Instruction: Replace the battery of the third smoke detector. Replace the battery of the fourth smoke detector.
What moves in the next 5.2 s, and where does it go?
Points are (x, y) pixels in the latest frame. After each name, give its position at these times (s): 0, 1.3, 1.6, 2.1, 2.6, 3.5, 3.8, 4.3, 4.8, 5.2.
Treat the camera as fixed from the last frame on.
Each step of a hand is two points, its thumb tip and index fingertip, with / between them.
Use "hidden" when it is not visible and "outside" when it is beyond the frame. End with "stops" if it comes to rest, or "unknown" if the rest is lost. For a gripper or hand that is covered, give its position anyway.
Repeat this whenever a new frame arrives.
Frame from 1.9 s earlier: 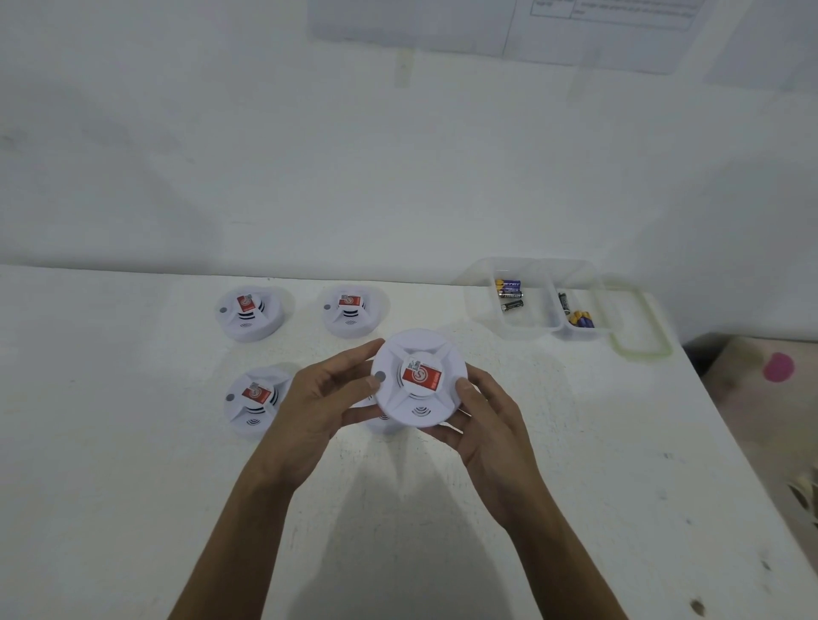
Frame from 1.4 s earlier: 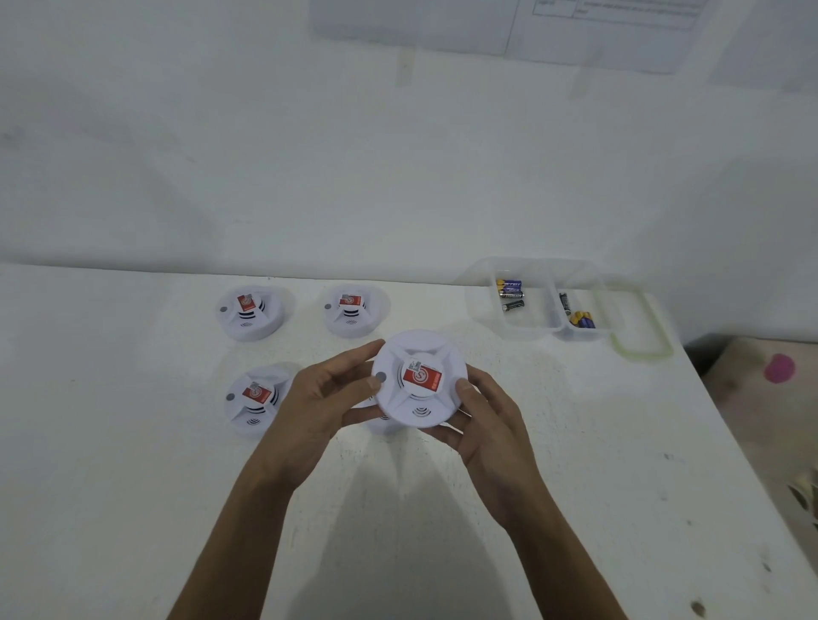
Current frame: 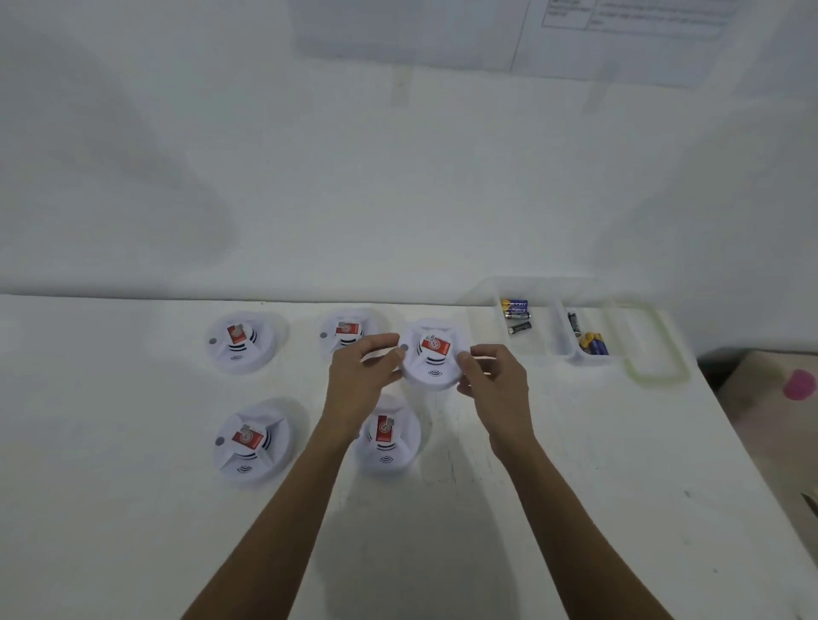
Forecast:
white round smoke detector: (348, 334) (348, 334) (348, 336) (365, 356) (368, 455) (388, 481) (389, 483) (391, 481) (374, 479) (375, 481)
white plastic mounting plate: hidden hidden hidden hidden (340, 499) (354, 593) (362, 601) (385, 605) (469, 536) (488, 511)
left hand: (402, 348)/(398, 338) (330, 328)/(319, 314) (334, 332)/(323, 328) (341, 341)/(331, 331) (341, 413)/(377, 404) (346, 447)/(405, 423) (350, 446)/(408, 429) (356, 441)/(401, 444) (348, 442)/(407, 417) (353, 443)/(413, 426)
right hand: (462, 351)/(468, 349) (388, 336)/(389, 323) (378, 348)/(378, 351) (398, 360)/(399, 344) (421, 456)/(401, 439) (344, 534)/(412, 436) (359, 521)/(415, 432) (373, 513)/(423, 429) (494, 438)/(480, 434) (499, 468)/(491, 472)

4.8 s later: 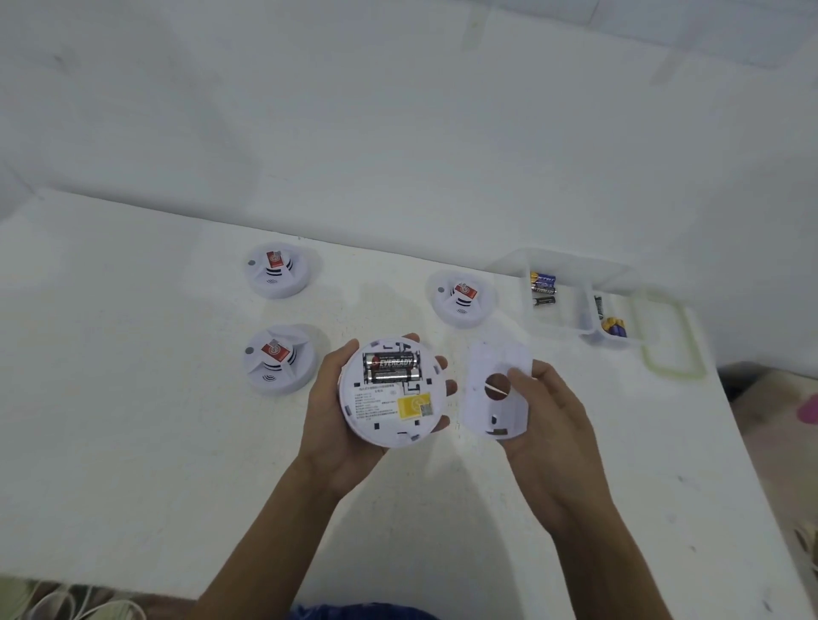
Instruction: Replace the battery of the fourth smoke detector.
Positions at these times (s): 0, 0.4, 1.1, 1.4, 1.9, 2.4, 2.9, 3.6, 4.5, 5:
white round smoke detector: (392, 392) (391, 397) (396, 403) (398, 403) (399, 402) (406, 402) (400, 397) (400, 404) (405, 413) (413, 411)
white plastic mounting plate: (497, 389) (495, 432) (501, 456) stops
pair of black AA batteries: (392, 367) (391, 372) (395, 379) (400, 380) (400, 380) (408, 382) (401, 376) (401, 378) (418, 381) (514, 347)
left hand: (376, 350)/(430, 344) (378, 356)/(434, 355) (376, 360)/(432, 352) (373, 361)/(423, 349) (377, 359)/(422, 346) (386, 363)/(428, 347) (369, 357)/(416, 341) (362, 356)/(416, 362) (378, 366)/(424, 369) (405, 366)/(453, 367)
right hand: (511, 373)/(497, 370) (503, 419)/(495, 422) (475, 382)/(471, 391) (417, 393)/(423, 391) (420, 380)/(425, 374) (421, 374)/(430, 370) (419, 365)/(435, 368) (403, 384)/(393, 374) (398, 380)/(405, 369) (500, 338)/(484, 323)

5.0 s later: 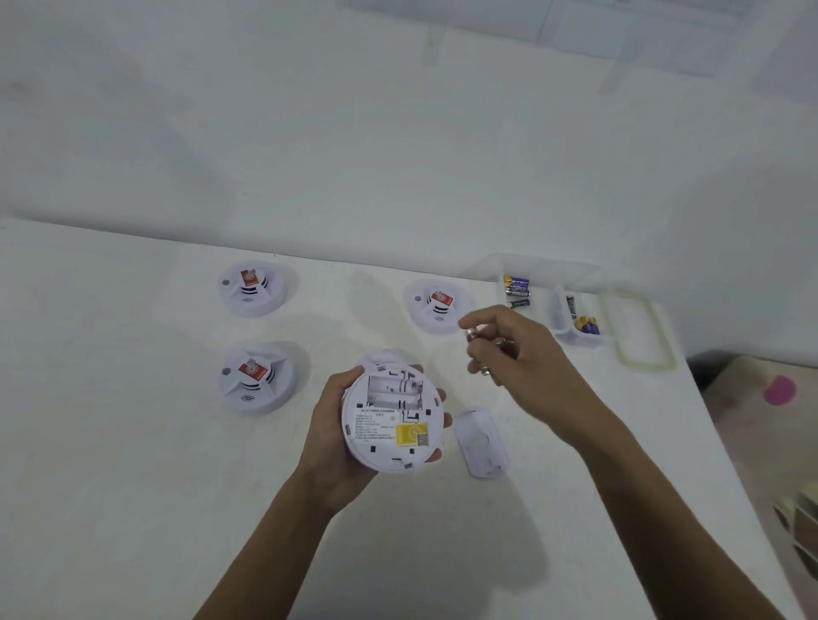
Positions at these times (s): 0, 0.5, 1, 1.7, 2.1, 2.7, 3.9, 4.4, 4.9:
white round smoke detector: (392, 418) (441, 417) (531, 420) (560, 401) (535, 397) (535, 402) (437, 423) (382, 426) (367, 416)
pair of black AA batteries: (487, 349) (615, 339) (592, 325) stops
black AA battery: (518, 294) (518, 294) (518, 294) (518, 294) hidden hidden (462, 371) (388, 380) (365, 382)
black AA battery: (519, 304) (519, 304) (519, 304) (519, 304) (519, 304) (517, 311) (505, 359) (405, 392) (383, 395)
left hand: (381, 374)/(430, 372) (421, 370)/(473, 378) (520, 383)/(547, 375) (557, 369)/(565, 358) (525, 362)/(540, 353) (527, 376)/(537, 360) (404, 377)/(453, 372) (355, 382)/(406, 385) (334, 363)/(372, 370)
right hand: (474, 341)/(458, 327) (604, 330)/(594, 326) (593, 310)/(584, 309) (560, 278)/(550, 271) (515, 299)/(512, 287) (524, 313)/(519, 294) (474, 356)/(453, 333) (399, 390)/(368, 354) (375, 406)/(345, 373)

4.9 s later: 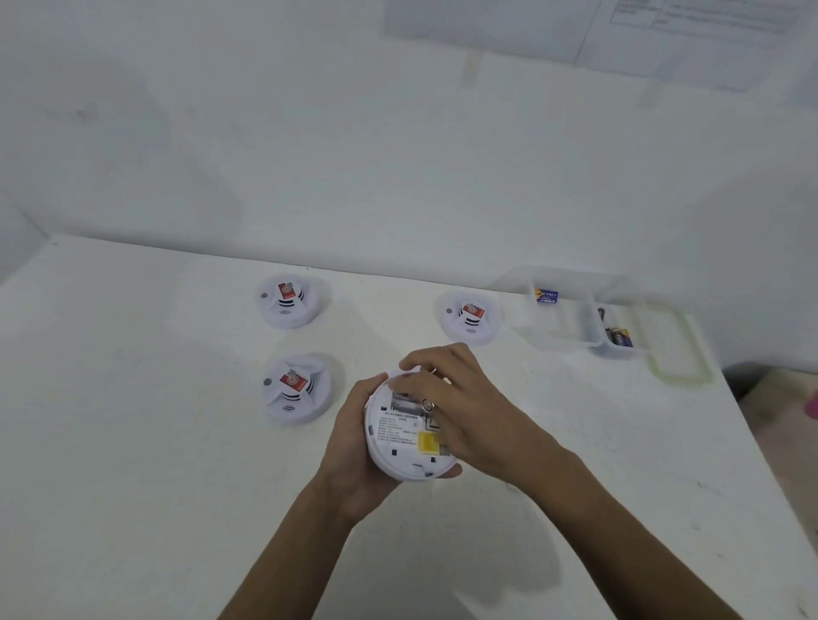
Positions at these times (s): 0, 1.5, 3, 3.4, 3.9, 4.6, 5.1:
white round smoke detector: (412, 427) (394, 404) (391, 406) (394, 409) stops
white plastic mounting plate: (529, 476) (529, 476) (529, 476) (511, 451) (490, 421) (407, 410) (404, 408)
black AA battery: (412, 394) (394, 374) (392, 377) (395, 380) (396, 384) hidden hidden
black AA battery: (431, 407) (427, 364) (391, 391) (395, 395) (395, 398) hidden hidden
left hand: (380, 374)/(415, 382) (363, 363)/(408, 364) (378, 366)/(428, 365) (378, 369)/(427, 364) (376, 375)/(427, 369) (373, 379)/(420, 379) (365, 373)/(418, 366)
right hand: (421, 417)/(395, 385) (432, 368)/(437, 351) (485, 405)/(488, 388) (494, 445)/(531, 436) (461, 407)/(490, 414) (367, 421)/(404, 381) (367, 420)/(402, 384)

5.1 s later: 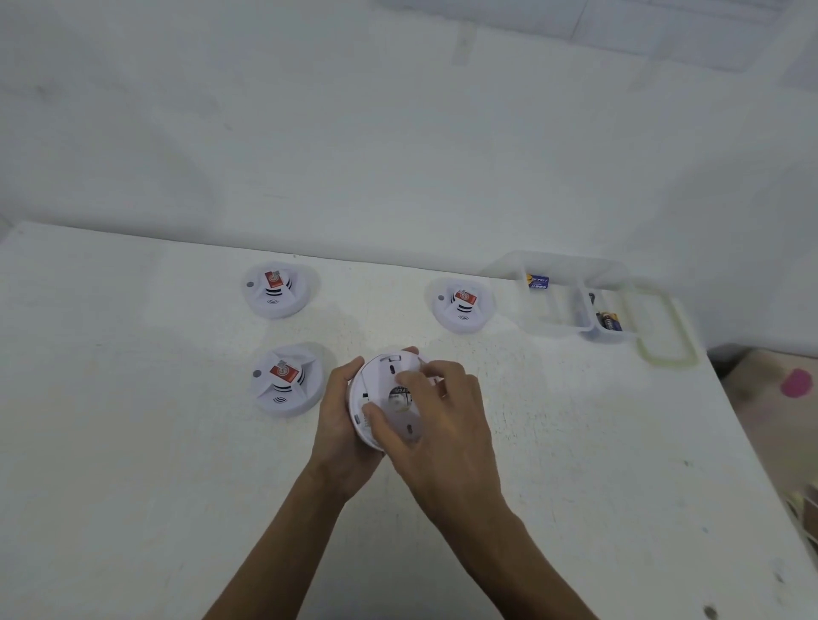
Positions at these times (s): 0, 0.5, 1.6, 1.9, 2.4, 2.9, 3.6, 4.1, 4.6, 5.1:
white round smoke detector: (391, 403) (395, 405) (427, 382) (437, 381) (432, 386) stops
left hand: (359, 364)/(414, 356) (365, 377)/(401, 363) (390, 356)/(399, 343) (395, 372)/(404, 340) (392, 378)/(402, 347) (386, 377)/(397, 346) (386, 377)/(396, 349) (390, 381)/(400, 350) stops
right hand: (363, 412)/(398, 374) (372, 403)/(398, 380) (453, 370)/(442, 360) (470, 364)/(448, 357) (470, 380)/(448, 363) (466, 380)/(447, 360) stops

